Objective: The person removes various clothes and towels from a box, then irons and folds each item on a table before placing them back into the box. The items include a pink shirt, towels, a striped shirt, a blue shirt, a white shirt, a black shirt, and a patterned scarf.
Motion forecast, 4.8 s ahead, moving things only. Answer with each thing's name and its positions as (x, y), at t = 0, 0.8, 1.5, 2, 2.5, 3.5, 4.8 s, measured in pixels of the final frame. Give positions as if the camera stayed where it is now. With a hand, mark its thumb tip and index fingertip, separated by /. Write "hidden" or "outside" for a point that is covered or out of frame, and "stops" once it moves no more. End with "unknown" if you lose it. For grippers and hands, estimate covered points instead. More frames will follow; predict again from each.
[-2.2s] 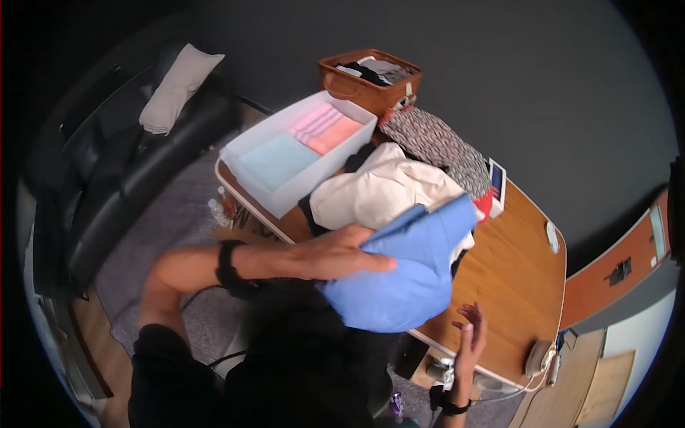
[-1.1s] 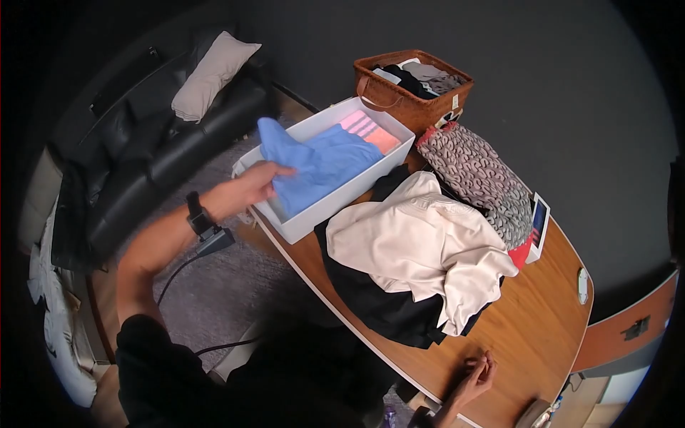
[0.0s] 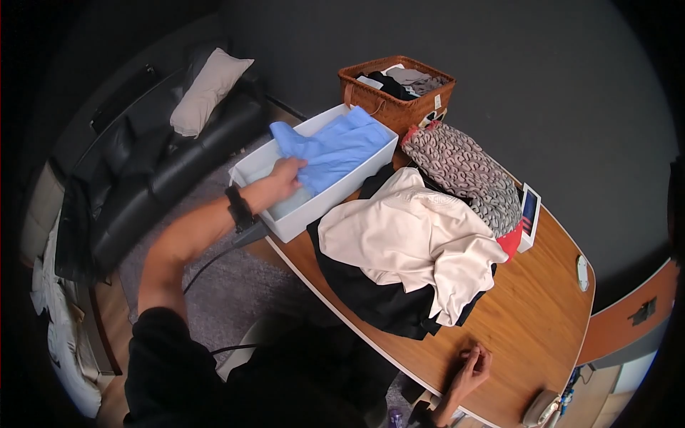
light blue shirt: (332, 148) (329, 145) (330, 147) (338, 146) (342, 147) (356, 165) (356, 165)
white T-shirt: (412, 240) (412, 240) (412, 240) (412, 240) (412, 240) (504, 274) (511, 358)
left hand: (306, 160)/(307, 160) (308, 152)/(314, 149) (310, 158)/(315, 163) (339, 176)/(339, 155) (349, 172)/(362, 145) (562, 221)/(563, 208) (508, 316)/(518, 315)
right hand: (478, 348)/(474, 345) (476, 347)/(471, 346) (477, 347)/(470, 347) (477, 347)/(471, 347) (476, 348)/(471, 346) (480, 352)/(489, 344) (508, 408)/(497, 414)

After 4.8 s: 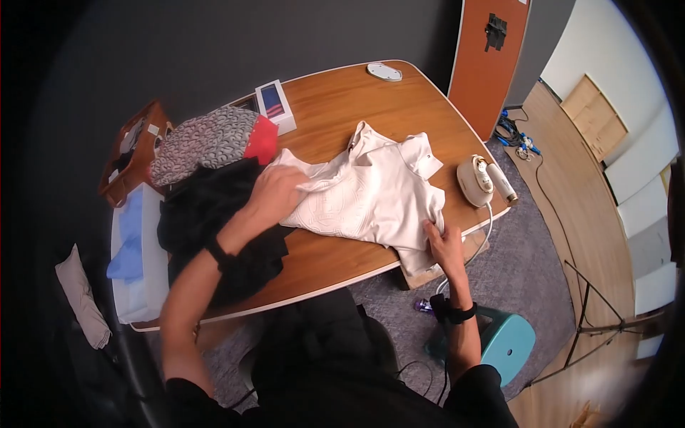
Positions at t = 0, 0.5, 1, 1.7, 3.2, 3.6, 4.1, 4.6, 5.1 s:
white T-shirt: (369, 193) (370, 151) (370, 162) (356, 206) (370, 181) stops
small cream iron: (476, 180) (476, 180) (476, 180) (476, 180) (476, 180) (498, 184) (422, 201) (430, 192) (441, 186)
left hand: (295, 183)/(304, 172) (291, 52)/(272, 36) (348, 220)/(363, 207) (257, 218)/(259, 223) (333, 264)/(344, 231) (322, 286)/(321, 250) (300, 286)/(297, 254) (298, 284)/(296, 255) (293, 285)/(291, 259)
right hand: (427, 221)/(432, 234) (458, 183)/(470, 175) (415, 242)/(439, 211) (447, 208)/(453, 202) (443, 146)/(451, 130) (507, 185)/(513, 173) (433, 204)/(434, 174) (437, 191)/(440, 169) (449, 186)/(445, 161)

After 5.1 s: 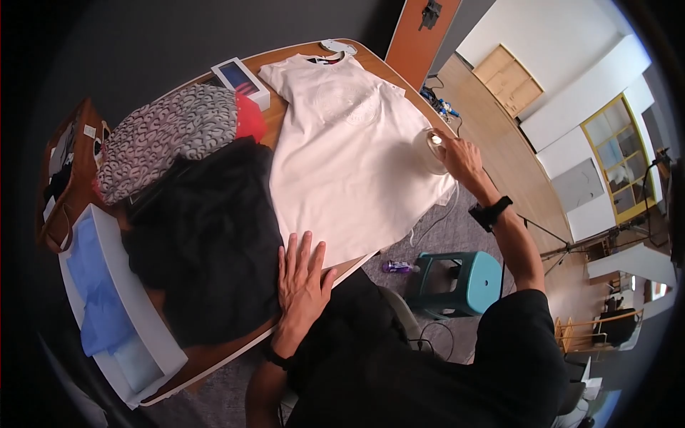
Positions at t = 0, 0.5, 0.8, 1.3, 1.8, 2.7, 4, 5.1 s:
small cream iron: (431, 151) (360, 162) (410, 140) (353, 172) (385, 197) (378, 229) (301, 194) (441, 183)
left hand: (333, 270)/(322, 243) (333, 274)/(322, 246) (333, 275)/(323, 246) (328, 286)/(320, 253) (303, 243)/(304, 234) (294, 264)/(301, 243) (288, 257)/(290, 255) (289, 258)/(292, 256)
right hand: (441, 150)/(435, 130) (379, 160)/(371, 138) (417, 137)/(418, 121) (362, 168)/(348, 143) (389, 206)/(390, 176) (387, 239)/(392, 208) (330, 205)/(334, 172) (446, 183)/(459, 173)

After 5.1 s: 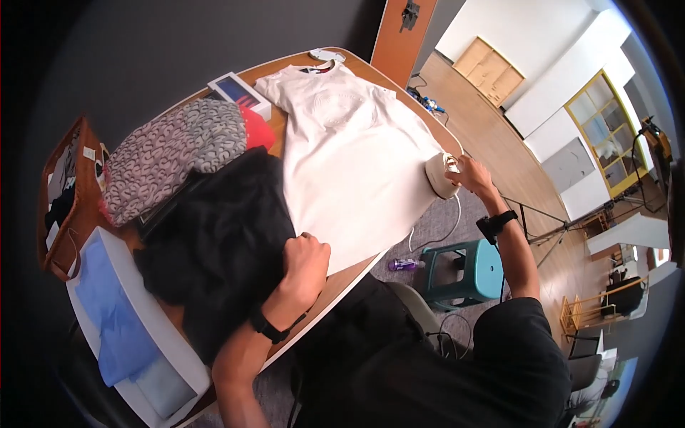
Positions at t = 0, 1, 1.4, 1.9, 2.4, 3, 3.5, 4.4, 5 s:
white T-shirt: (351, 160) (351, 160) (351, 160) (338, 167) (351, 155) (349, 156) (351, 159) (345, 162) (347, 154)
small cream iron: (444, 174) (453, 133) stops
left hand: (310, 261)/(313, 258) (312, 269)/(312, 262) (314, 268)/(312, 256) (315, 268)/(311, 250) (317, 259)/(315, 239) (319, 257)/(315, 239) (320, 259)/(316, 240) (320, 259)/(315, 239) (319, 261)/(311, 245)
right hand: (447, 175)/(457, 164) (454, 135)/(463, 133) (423, 108)/(429, 108) (385, 90)/(391, 90) (416, 56)/(418, 58) (404, 58)/(405, 60) (381, 90)/(383, 85) (391, 77)/(387, 71) (279, 94)/(278, 88)

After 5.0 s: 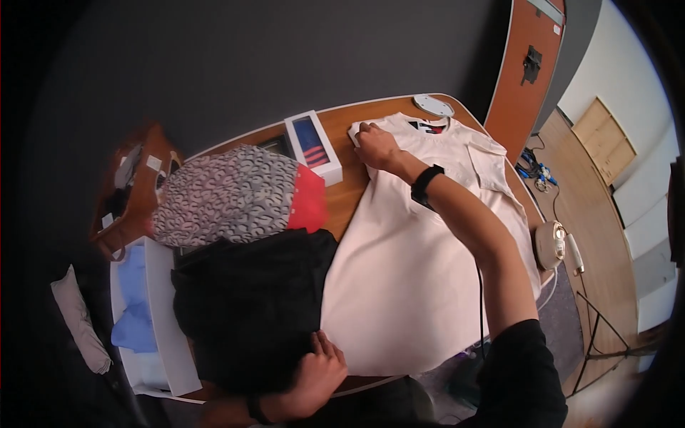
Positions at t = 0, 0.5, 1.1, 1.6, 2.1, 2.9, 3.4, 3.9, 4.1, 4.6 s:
left hand: (326, 361)/(328, 342) (335, 362)/(331, 347) (332, 361)/(326, 345) (332, 362)/(327, 347) (329, 361)/(326, 344) (324, 363)/(324, 346) (323, 367)/(325, 351) (324, 364)/(326, 355) (324, 364)/(326, 355) (332, 384)/(349, 364)
right hand: (359, 151)/(361, 143) (357, 139)/(356, 134) (382, 127)/(376, 117) (343, 104)/(333, 92) (378, 128)/(388, 142) (372, 142)/(368, 145) (365, 164)/(376, 152) (371, 187)/(372, 171) (361, 238)/(354, 213) (517, 311)/(518, 301)

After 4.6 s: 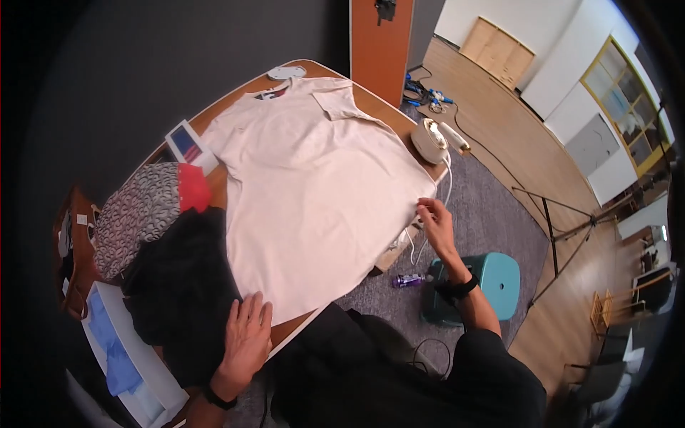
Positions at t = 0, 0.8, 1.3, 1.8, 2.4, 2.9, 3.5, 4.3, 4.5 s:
white T-shirt: (316, 187) (331, 206) (316, 196) (312, 169) (305, 158) (309, 150) (315, 151) (339, 190) (337, 206)
left hand: (265, 331)/(268, 306) (276, 332)/(280, 324) (208, 242)/(212, 233) (219, 127)/(219, 129) (210, 130)/(212, 118) (258, 244)/(267, 212) (257, 214)/(259, 192) (348, 269)/(354, 233) (346, 285)/(356, 259)
right hand: (417, 208)/(416, 200) (468, 216)/(466, 205) (468, 157)/(449, 134) (373, 91)/(368, 97) (357, 95)/(369, 83) (340, 207)/(333, 178) (406, 166)/(404, 157) (393, 270)/(380, 264) (418, 254)/(418, 236)

